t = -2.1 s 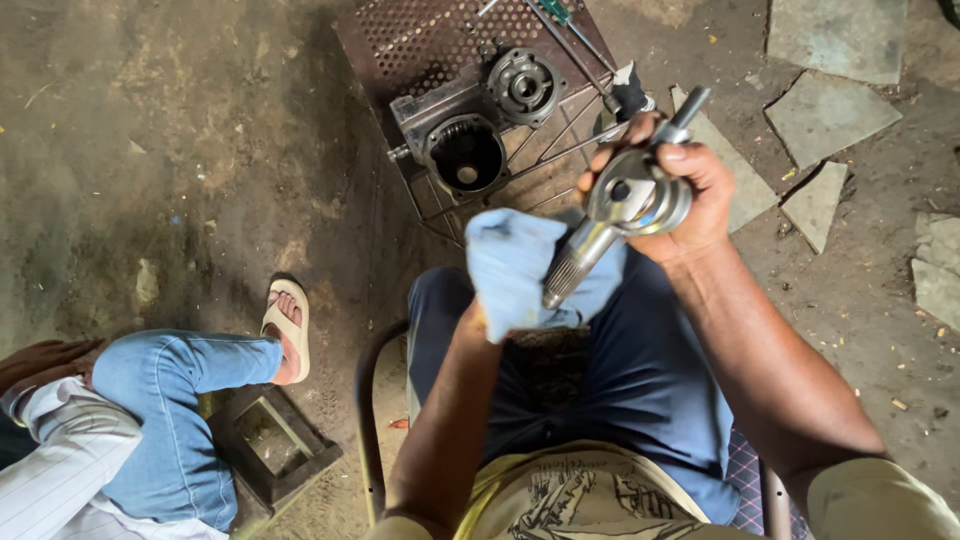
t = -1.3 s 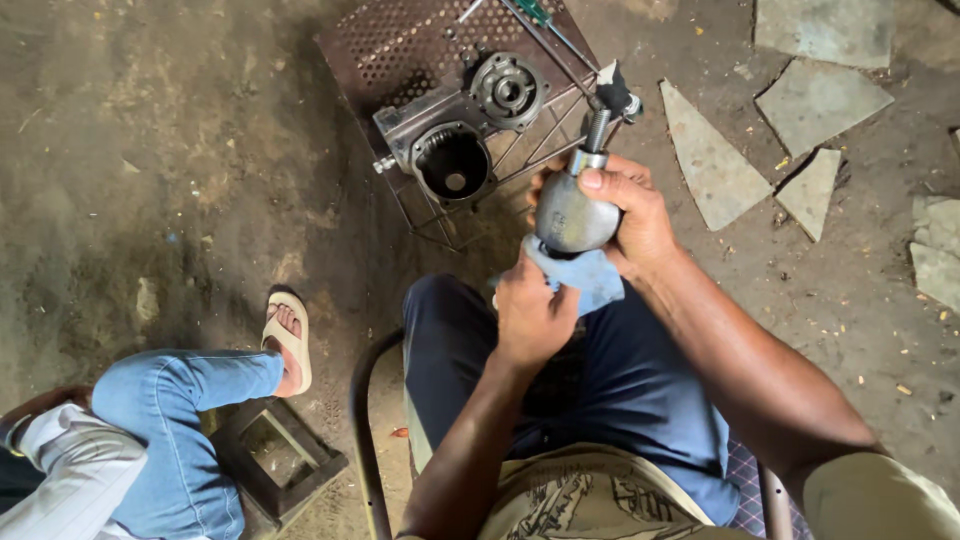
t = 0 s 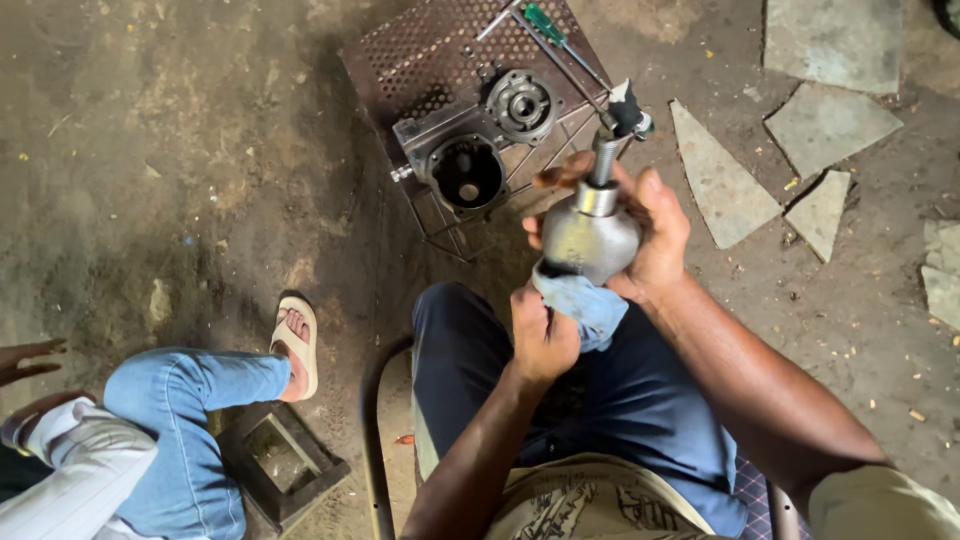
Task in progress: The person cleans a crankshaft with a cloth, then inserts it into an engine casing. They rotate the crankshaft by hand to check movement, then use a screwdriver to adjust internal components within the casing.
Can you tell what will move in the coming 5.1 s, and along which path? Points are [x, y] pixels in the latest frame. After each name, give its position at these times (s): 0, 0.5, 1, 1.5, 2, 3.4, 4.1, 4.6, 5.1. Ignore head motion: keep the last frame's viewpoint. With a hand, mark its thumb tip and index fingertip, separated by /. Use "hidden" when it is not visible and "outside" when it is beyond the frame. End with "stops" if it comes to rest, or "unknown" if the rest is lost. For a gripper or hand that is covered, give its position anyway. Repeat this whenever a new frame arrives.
steel crankshaft with grooved roller: [590, 235] [581, 213] [590, 208] [574, 235] [576, 240] [561, 286] [582, 230] [566, 253] [565, 265]
light blue cloth: [585, 307] [565, 291] [548, 214] [543, 248] [541, 240] [526, 261] [542, 247] [518, 276] [502, 271]
left hand: [570, 280]/[586, 281] [546, 278]/[556, 275] [564, 242]/[551, 193] [549, 253]/[559, 204] [550, 255]/[549, 211] [527, 281]/[561, 252] [546, 236]/[538, 205] [516, 245]/[517, 240] [506, 236]/[526, 229]
right hand: [658, 175]/[568, 166] [574, 237]/[567, 181] [554, 239]/[577, 170] [543, 279]/[548, 202] [541, 268]/[569, 192] [562, 330]/[529, 255] [544, 262]/[571, 186] [549, 295]/[547, 218] [558, 315]/[532, 240]

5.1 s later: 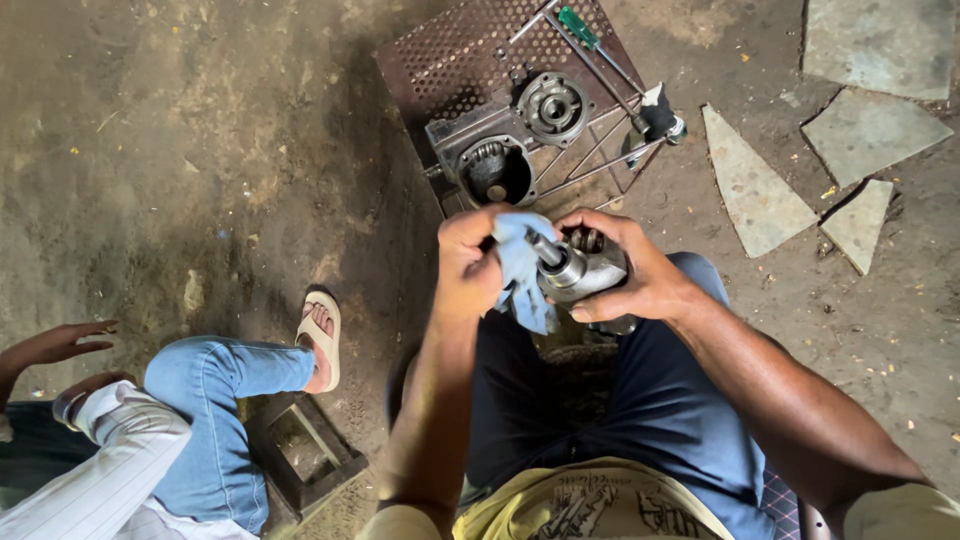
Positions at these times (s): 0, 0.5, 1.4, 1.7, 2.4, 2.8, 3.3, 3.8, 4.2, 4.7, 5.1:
steel crankshaft with grooved roller: [585, 266] [587, 248] [574, 259] [580, 248] [587, 238] [587, 235] [583, 241] [580, 252] [569, 276] [566, 269] [572, 254]
light blue cloth: [521, 270] [540, 246] [508, 272] [534, 252] [440, 256] [471, 263] [437, 283] [507, 252] [503, 263] [484, 264] [510, 261]
left hand: [526, 235]/[546, 228] [547, 238]/[539, 230] [514, 236]/[510, 208] [531, 236]/[512, 210] [372, 273]/[364, 266] [409, 233]/[436, 221] [421, 272]/[412, 232] [527, 252]/[505, 219] [503, 245]/[513, 254] [482, 231]/[487, 223] [534, 251]/[537, 248]
right hand: [577, 315]/[553, 239] [562, 295]/[558, 222] [565, 306]/[549, 236] [561, 283]/[566, 212] [563, 271]/[583, 201] [561, 269]/[582, 202] [559, 279]/[574, 208] [558, 289]/[566, 216] [565, 323]/[539, 254] [552, 314]/[548, 235] [543, 277]/[575, 206]

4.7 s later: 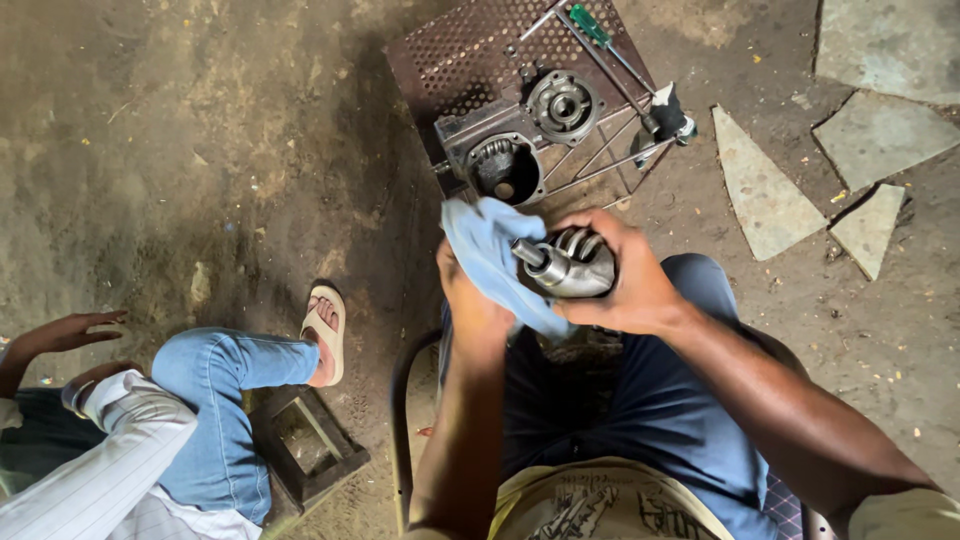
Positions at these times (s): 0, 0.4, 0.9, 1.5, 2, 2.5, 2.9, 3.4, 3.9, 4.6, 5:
steel crankshaft with grooved roller: [574, 264] [582, 249] [580, 255] [613, 222] [613, 224] [596, 254] [596, 259] [629, 224] [662, 201] [641, 215] [635, 208]
light blue cloth: [492, 256] [519, 255] [503, 252] [498, 270] [517, 240] [524, 255] [523, 238] [454, 229] [441, 290] [425, 25] [466, 99]
left hand: [491, 223]/[497, 215] [544, 245]/[546, 242] [522, 255]/[519, 258] [508, 285]/[532, 257] [548, 257]/[540, 242] [527, 251]/[522, 230] [541, 250]/[552, 226] [502, 241]/[505, 228] [369, 211]/[380, 168] [383, 17]/[378, 4] [548, 252]/[545, 218]
right hand: [559, 309]/[557, 229] [551, 271]/[586, 200] [556, 283]/[578, 210] [585, 249]/[615, 183] [585, 255]/[617, 186] [572, 289]/[586, 212] [573, 294]/[579, 213] [600, 264]/[614, 187] [629, 233]/[664, 165] [607, 250]/[643, 178] [610, 242]/[631, 170]

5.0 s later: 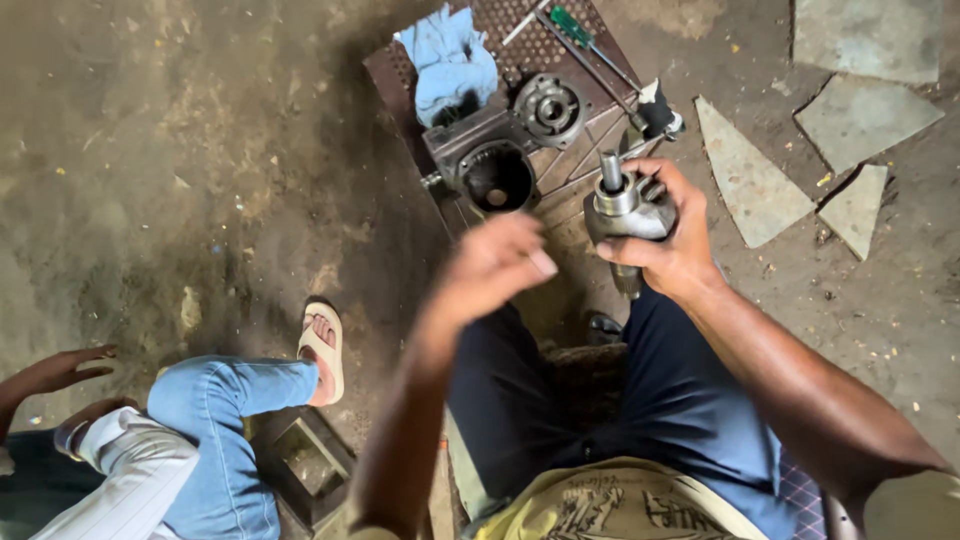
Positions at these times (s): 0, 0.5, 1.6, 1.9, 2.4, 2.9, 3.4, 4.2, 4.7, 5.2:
steel crankshaft with grooved roller: [627, 212] [572, 230] [501, 171] [504, 185] [502, 187] [494, 192] [504, 200] [515, 201] [515, 201] [524, 193]
left hand: [541, 260]/[533, 223] [602, 272]/[589, 239] [472, 205]/[469, 187] [474, 209]/[470, 190] [474, 205]/[468, 188] [472, 207]/[467, 192] [472, 207]/[467, 191] [472, 207]/[468, 193] [476, 207]/[472, 188] [549, 206]/[524, 199]
right hand: [605, 247]/[620, 173] [581, 251]/[544, 177] [546, 134]/[546, 147] [553, 163]/[555, 165] [543, 164]/[542, 169] [523, 180]/[519, 183] [531, 195]/[523, 195] [542, 165]/[529, 162] [614, 103]/[615, 98] [601, 102]/[604, 100]

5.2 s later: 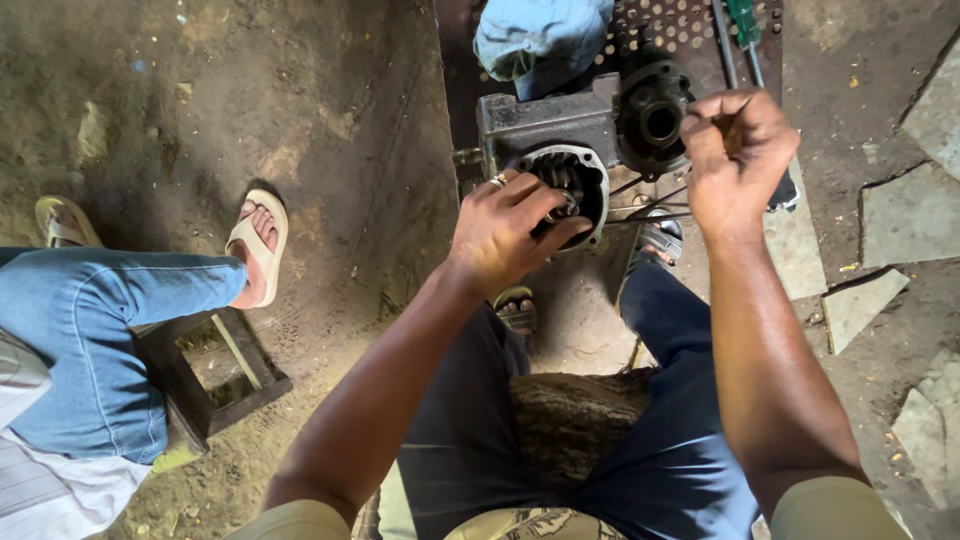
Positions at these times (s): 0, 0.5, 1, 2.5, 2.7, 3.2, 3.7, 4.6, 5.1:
left hand: [585, 226]/[562, 203] [451, 129]/[440, 124] [451, 129]/[443, 174] [455, 134]/[453, 179] [460, 154]/[453, 172] [446, 134]/[447, 179] [458, 153]/[458, 154] [457, 162]/[451, 156] [451, 142]/[448, 178]
right hand: [699, 119]/[705, 119] [694, 118]/[700, 118] [686, 119]/[692, 116] [661, 131]/[666, 124] [653, 137]/[660, 130] [609, 160]/[608, 143] [552, 224]/[543, 205] [550, 225]/[547, 200] [565, 190]/[571, 172]

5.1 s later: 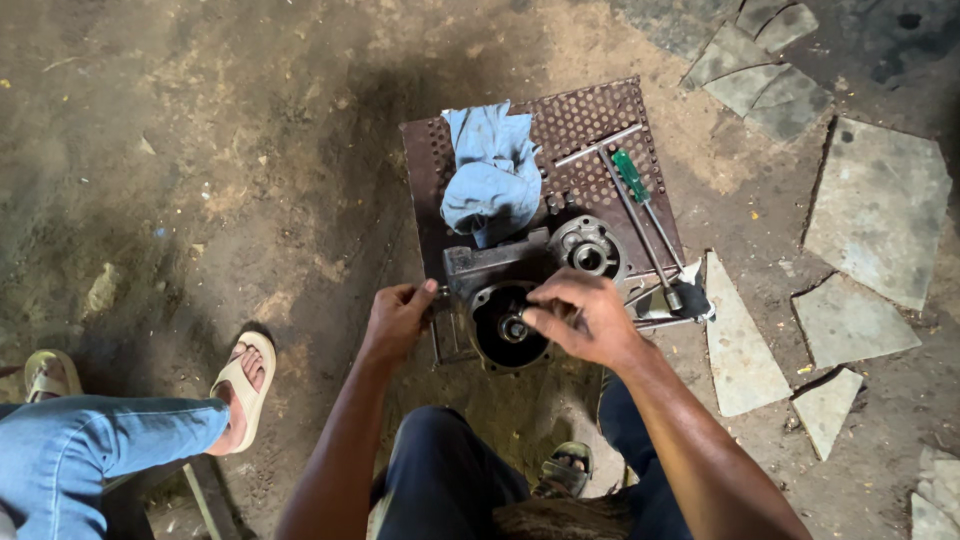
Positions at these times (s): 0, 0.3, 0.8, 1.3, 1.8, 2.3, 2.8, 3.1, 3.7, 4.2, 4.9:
right hand: [528, 316]/[531, 300] [551, 284]/[555, 283] [563, 276]/[569, 275] [564, 273]/[569, 272] [565, 273]/[571, 272] [566, 273]/[571, 272] [567, 273]/[574, 274] [575, 266]/[581, 269] stops

